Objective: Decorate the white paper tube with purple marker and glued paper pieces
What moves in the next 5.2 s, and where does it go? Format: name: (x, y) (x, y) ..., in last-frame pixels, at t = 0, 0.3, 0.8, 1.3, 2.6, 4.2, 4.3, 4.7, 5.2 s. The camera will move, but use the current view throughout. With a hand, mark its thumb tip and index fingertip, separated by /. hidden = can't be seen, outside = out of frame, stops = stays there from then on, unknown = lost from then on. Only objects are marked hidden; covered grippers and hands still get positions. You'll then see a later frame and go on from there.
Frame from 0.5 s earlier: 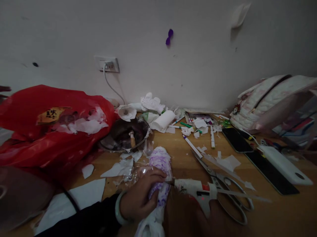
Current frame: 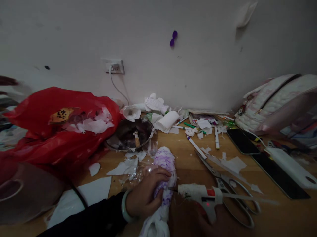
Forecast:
white hot glue gun: (203, 193) (203, 193) (203, 194) (204, 193) (203, 190) hidden (256, 184) (224, 171) (220, 169)

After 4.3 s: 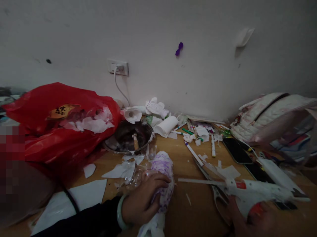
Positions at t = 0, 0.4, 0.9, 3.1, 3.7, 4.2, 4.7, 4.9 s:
white hot glue gun: (251, 194) (220, 179) (217, 177) hidden hidden hidden hidden (201, 195)
right hand: (227, 193)/(238, 200) (214, 193)/(217, 185) (215, 194)/(213, 189) unknown

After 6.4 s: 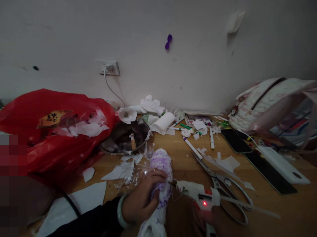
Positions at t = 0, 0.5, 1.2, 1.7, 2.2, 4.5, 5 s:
white hot glue gun: (201, 195) (206, 196) (212, 197) (212, 196) (212, 195) hidden hidden

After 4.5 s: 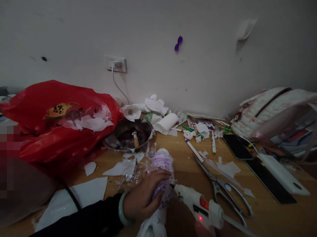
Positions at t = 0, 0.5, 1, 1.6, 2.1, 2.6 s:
white hot glue gun: hidden hidden (222, 191) (197, 170) (194, 167) (189, 166)
left hand: (158, 192)/(170, 178) (159, 193)/(170, 179) (159, 193)/(169, 179) (157, 196)/(165, 188) (157, 195)/(168, 188) (160, 200)/(173, 190)

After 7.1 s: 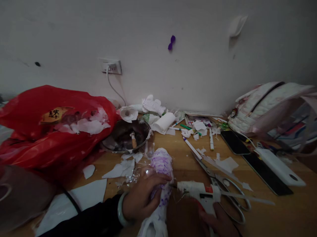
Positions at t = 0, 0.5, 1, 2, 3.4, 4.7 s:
white hot glue gun: (203, 193) (200, 185) (201, 186) hidden (208, 171) (204, 173)
white paper tube with purple markings: (159, 188) (160, 188) (159, 188) (160, 187) (160, 186) (168, 187)
left hand: (157, 191)/(169, 184) (157, 191)/(169, 184) (157, 190)/(168, 184) (157, 190)/(169, 183) (156, 190)/(168, 182) (159, 200)/(174, 186)
right hand: (199, 211)/(203, 211) (197, 196)/(203, 217) (196, 200)/(196, 207) unknown

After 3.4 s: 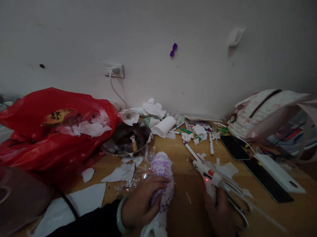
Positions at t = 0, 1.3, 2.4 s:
white paper tube with purple markings: (160, 191) (169, 193) (169, 192)
left hand: (156, 196)/(168, 187) (160, 206)/(175, 191) (161, 208)/(177, 194)
right hand: (206, 190)/(209, 185) (193, 188)/(194, 188) (192, 190)/(195, 190)

